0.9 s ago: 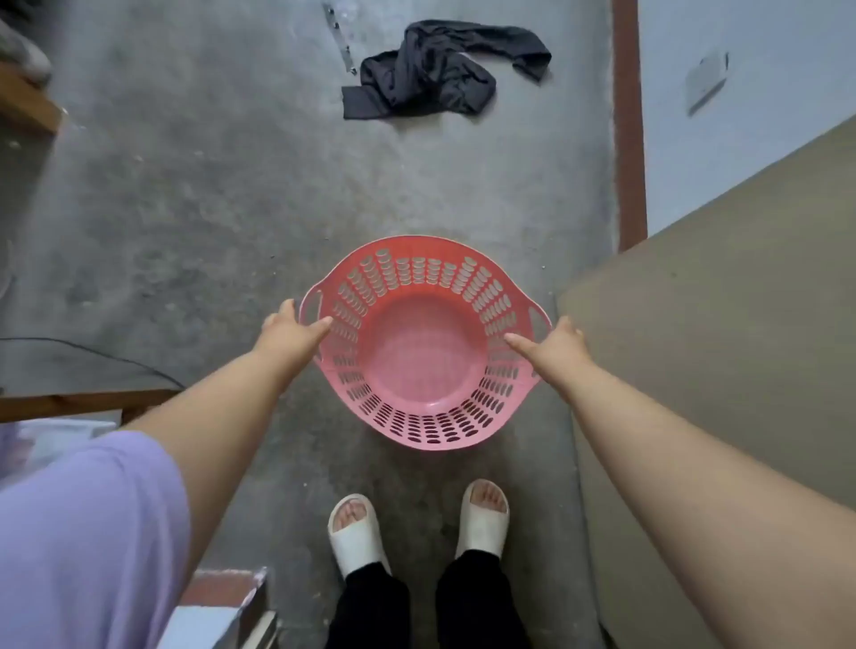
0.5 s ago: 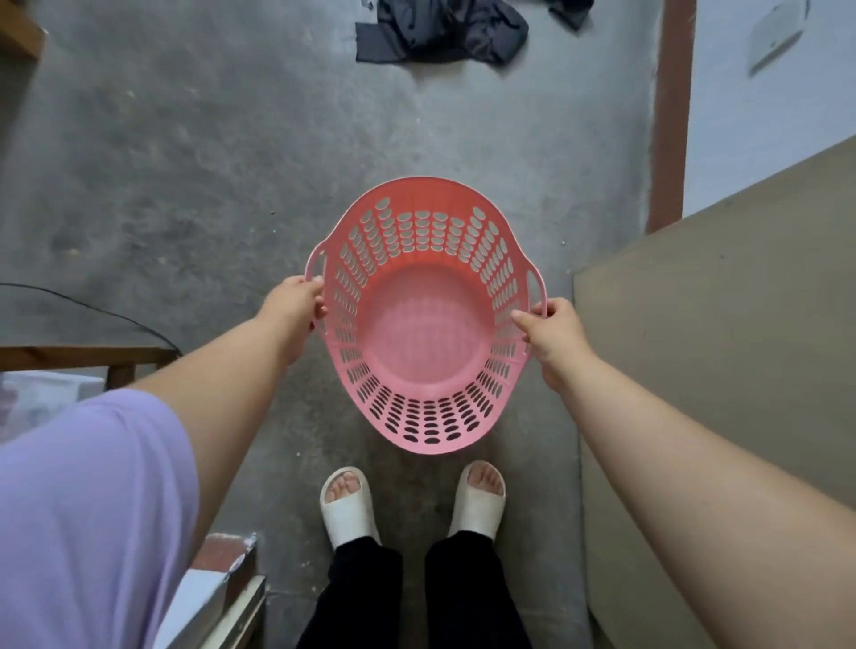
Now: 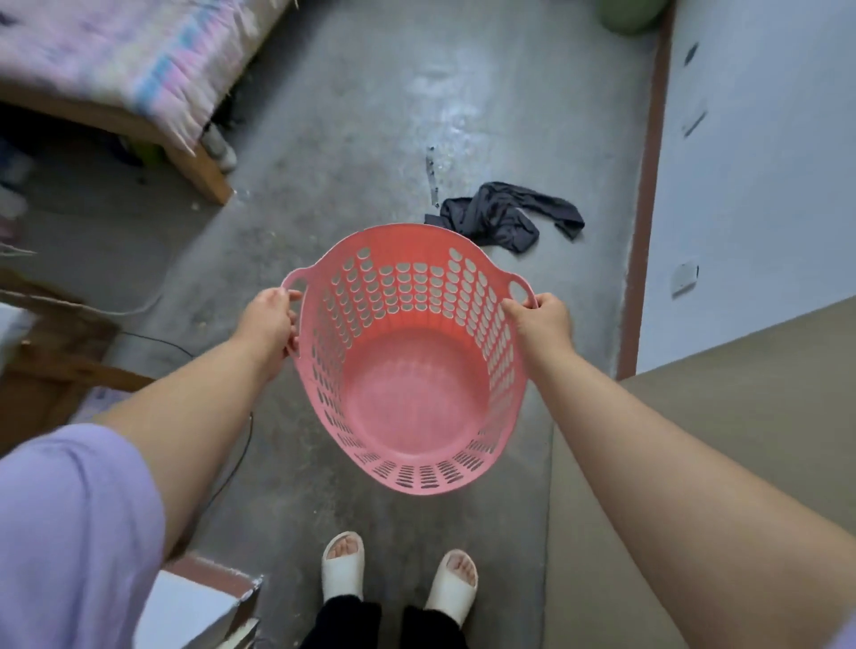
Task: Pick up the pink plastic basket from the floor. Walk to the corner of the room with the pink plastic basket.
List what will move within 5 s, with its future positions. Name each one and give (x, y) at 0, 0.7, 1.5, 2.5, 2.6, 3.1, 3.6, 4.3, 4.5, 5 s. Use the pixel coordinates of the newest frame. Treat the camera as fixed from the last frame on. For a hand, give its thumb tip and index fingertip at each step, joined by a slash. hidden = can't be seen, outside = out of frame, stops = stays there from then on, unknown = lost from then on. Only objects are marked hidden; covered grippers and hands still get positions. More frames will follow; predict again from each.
pink plastic basket: (412, 359) (234, 93) outside outside outside outside outside outside outside outside
left hand: (279, 296)/(302, 298) outside/(40, 29) outside outside outside outside outside outside outside outside
right hand: (504, 300)/(520, 311) outside outside outside outside outside outside outside outside outside

